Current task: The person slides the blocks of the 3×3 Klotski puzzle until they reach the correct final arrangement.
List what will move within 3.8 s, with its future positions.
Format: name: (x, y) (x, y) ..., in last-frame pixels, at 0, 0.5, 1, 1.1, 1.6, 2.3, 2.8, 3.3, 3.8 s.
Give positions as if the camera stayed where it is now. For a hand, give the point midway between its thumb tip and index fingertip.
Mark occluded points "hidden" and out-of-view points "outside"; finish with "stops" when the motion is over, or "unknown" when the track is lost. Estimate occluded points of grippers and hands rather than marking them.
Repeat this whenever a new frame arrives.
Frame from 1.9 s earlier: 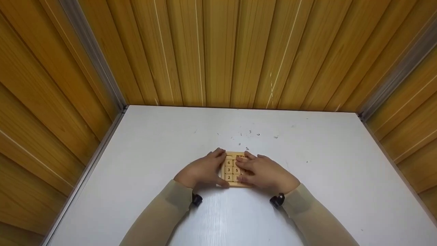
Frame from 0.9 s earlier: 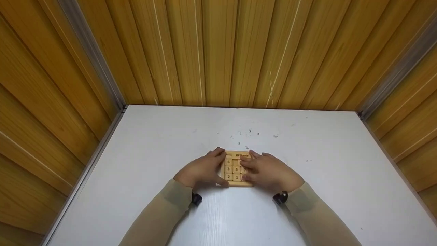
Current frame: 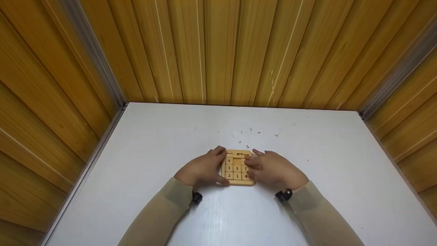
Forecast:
right hand: (249, 169) (238, 169) (235, 171) (236, 171) (238, 170) (242, 170) (245, 170) (239, 172) (234, 178)

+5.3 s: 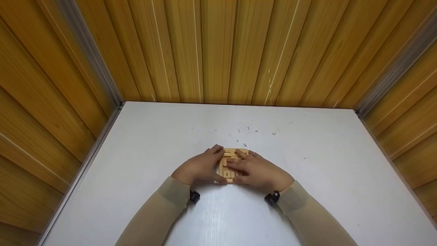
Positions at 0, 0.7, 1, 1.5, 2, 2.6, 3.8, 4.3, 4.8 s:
right hand: (232, 175) (232, 173) (233, 173) (232, 174) (233, 184) (234, 186) (234, 179) (235, 177) (238, 179)

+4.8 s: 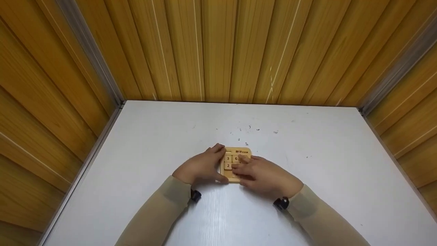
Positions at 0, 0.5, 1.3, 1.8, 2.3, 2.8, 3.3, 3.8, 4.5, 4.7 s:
right hand: (239, 178) (245, 185) (244, 186) (242, 185) (238, 186) (237, 186) (245, 187) (255, 187) stops

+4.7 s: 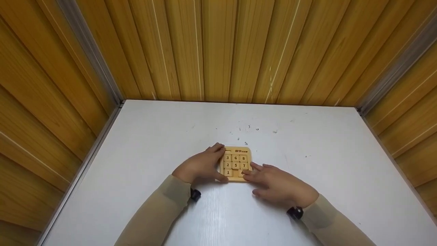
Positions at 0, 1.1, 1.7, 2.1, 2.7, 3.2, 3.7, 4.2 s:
right hand: (252, 186) (247, 186) (245, 186) (248, 178) (252, 175) (253, 177) (252, 180) (253, 181)

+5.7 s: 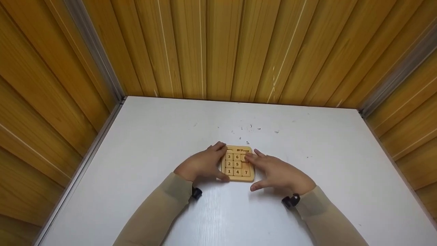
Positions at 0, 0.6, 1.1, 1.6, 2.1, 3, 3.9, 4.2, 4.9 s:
right hand: (251, 174) (250, 177) (251, 178) (251, 180) (250, 180) (244, 166) (242, 168) (243, 168) (247, 167)

